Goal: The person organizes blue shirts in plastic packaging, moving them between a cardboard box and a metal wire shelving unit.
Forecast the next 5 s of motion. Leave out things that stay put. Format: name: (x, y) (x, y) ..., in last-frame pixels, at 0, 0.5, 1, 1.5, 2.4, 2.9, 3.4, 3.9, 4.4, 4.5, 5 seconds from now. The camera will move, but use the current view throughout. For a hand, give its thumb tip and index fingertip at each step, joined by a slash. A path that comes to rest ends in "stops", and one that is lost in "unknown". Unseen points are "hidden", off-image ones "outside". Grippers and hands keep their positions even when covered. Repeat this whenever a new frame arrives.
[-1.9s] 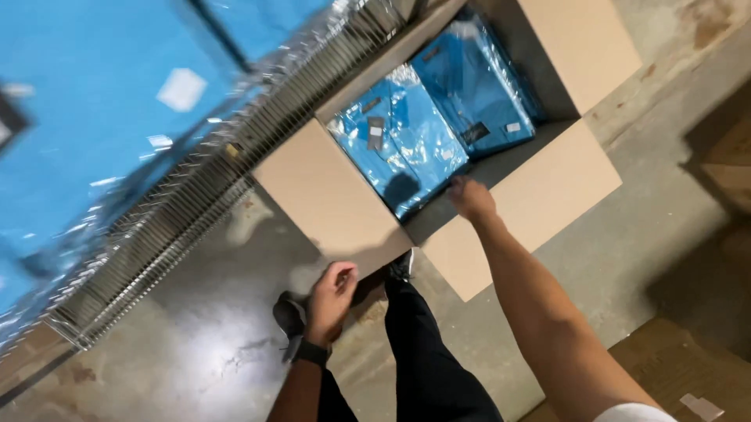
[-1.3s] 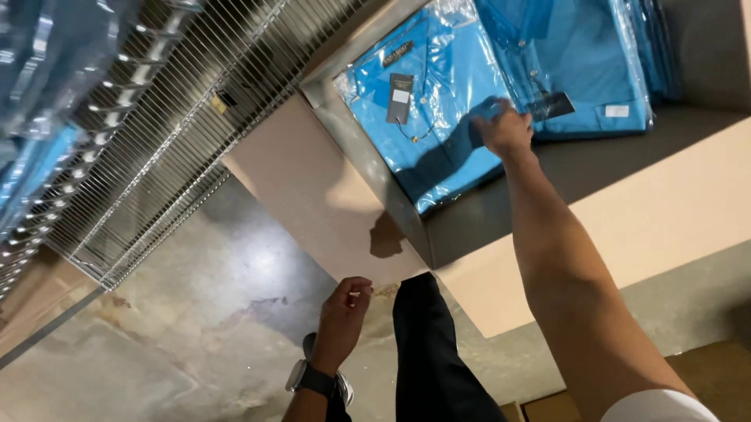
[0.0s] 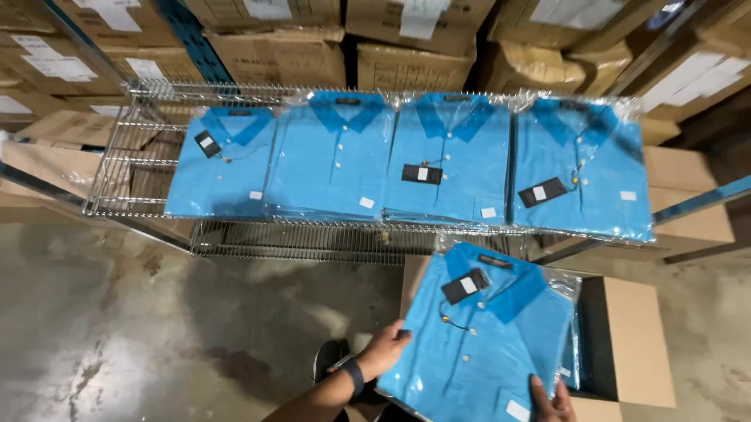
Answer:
blue polo shirt in plastic bag: (479, 334) (322, 294) (279, 282) (324, 166) (332, 153) stops
blue polo shirt in plastic bag: hidden (488, 320) (488, 320) (488, 320) (488, 320) (488, 320) (488, 320) (488, 308) (502, 316) (504, 319) (503, 339)
left hand: (412, 331)/(412, 327) (248, 317)/(258, 284) (204, 330)/(211, 293) (266, 198)/(259, 171) (322, 251)/(326, 247) (420, 311)/(419, 306) (382, 402)/(381, 395) (359, 413)/(361, 410) unknown
right hand: (533, 379)/(547, 371) (365, 307)/(377, 291) (324, 283)/(335, 260) (364, 186)/(380, 159) (429, 311)/(434, 300) (500, 373)/(500, 368) (501, 350)/(509, 348) (504, 334)/(522, 342) (512, 341)/(512, 331) (515, 349)/(515, 336) (530, 359)/(540, 347)

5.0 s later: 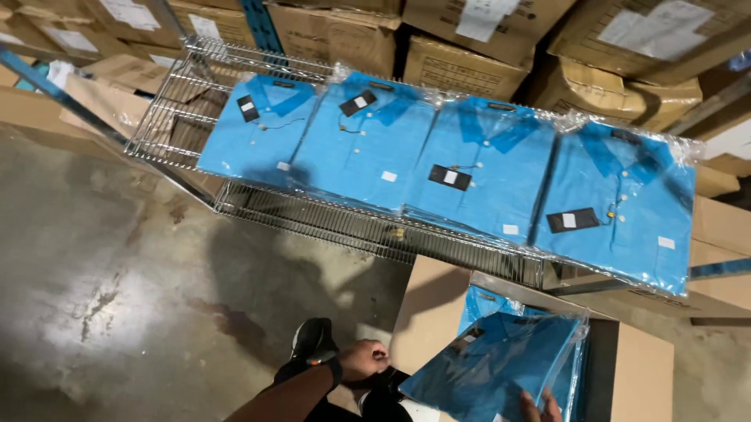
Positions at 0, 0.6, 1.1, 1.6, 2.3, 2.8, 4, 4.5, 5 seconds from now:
blue polo shirt in plastic bag: (499, 366) (336, 281) (323, 282) (372, 129) (364, 138) stops
blue polo shirt in plastic bag: (487, 308) (487, 308) (487, 308) (487, 308) (487, 308) (487, 308) (492, 331) (511, 360) (305, 269)
left hand: (391, 360)/(386, 361) (273, 285)/(286, 265) (247, 290)/(264, 264) (312, 143)/(310, 129) (301, 171)/(297, 156) (384, 311)/(384, 310) (460, 362)/(457, 365) (392, 362)/(385, 365) (227, 293)/(241, 271)
right hand: (523, 392)/(535, 382) (352, 310)/(384, 289) (372, 329)/(402, 306) (410, 165)/(421, 156) (407, 204)/(419, 187) (487, 380)/(487, 376) (507, 360)/(513, 354) (513, 382)/(526, 366) (348, 308)/(376, 288)

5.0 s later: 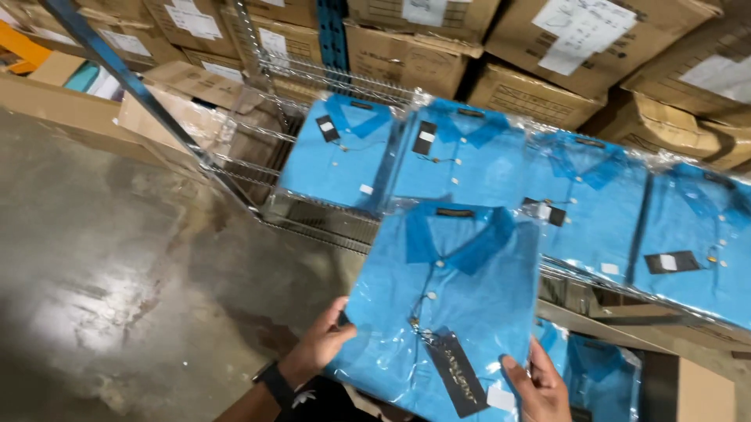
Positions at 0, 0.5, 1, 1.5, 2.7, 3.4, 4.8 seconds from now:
blue polo shirt in plastic bag: (440, 307) (321, 144) (340, 146) (331, 145) stops
blue polo shirt in plastic bag: (552, 346) (552, 346) (552, 346) (552, 346) (523, 359) (558, 359) (367, 258)
left hand: (359, 328)/(368, 304) (275, 170)/(272, 147) (291, 166)/(289, 152) (314, 224)/(316, 216) (555, 406)/(553, 406) (560, 402)/(550, 405) (297, 258)/(291, 232)
right hand: (506, 355)/(519, 331) (349, 172)/(365, 146) (359, 196)/(369, 190) (365, 270)/(363, 254) (544, 399)/(553, 401) (573, 386)/(575, 381) (420, 278)/(455, 260)

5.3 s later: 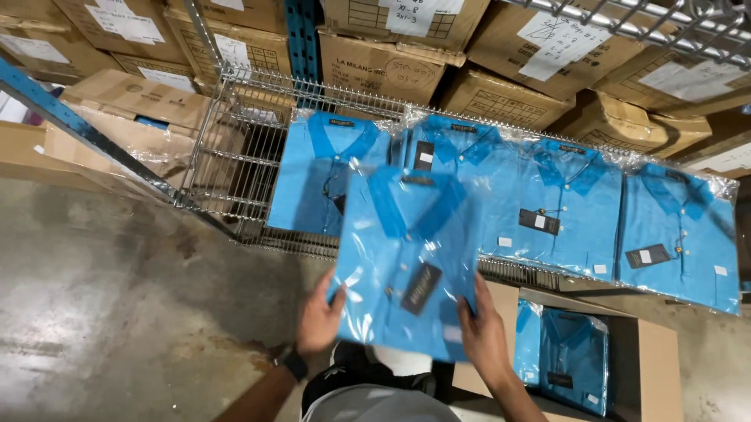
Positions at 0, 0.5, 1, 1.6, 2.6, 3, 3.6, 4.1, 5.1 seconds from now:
blue polo shirt in plastic bag: (408, 260) (341, 173) (341, 184) (341, 184) (341, 184) (341, 184) (341, 184) hidden hidden
blue polo shirt in plastic bag: (574, 358) (574, 358) (574, 358) (574, 358) (575, 343) (605, 371) (455, 278) (345, 168) (373, 166)
left hand: (341, 286)/(332, 267) (292, 195)/(281, 180) (326, 227)/(323, 218) (515, 373)/(509, 367) (521, 399)/(511, 400) (526, 378)/(510, 371) (386, 290)/(384, 273) (289, 171)/(285, 164) (408, 280)/(409, 271)
right hand: (458, 299)/(474, 270) (380, 217)/(378, 205) (408, 267)/(403, 255) (554, 390)/(549, 392) (600, 366)/(594, 361) (642, 399)/(633, 384) (521, 304)/(517, 301) (395, 189)/(396, 168) (480, 333)/(478, 324)

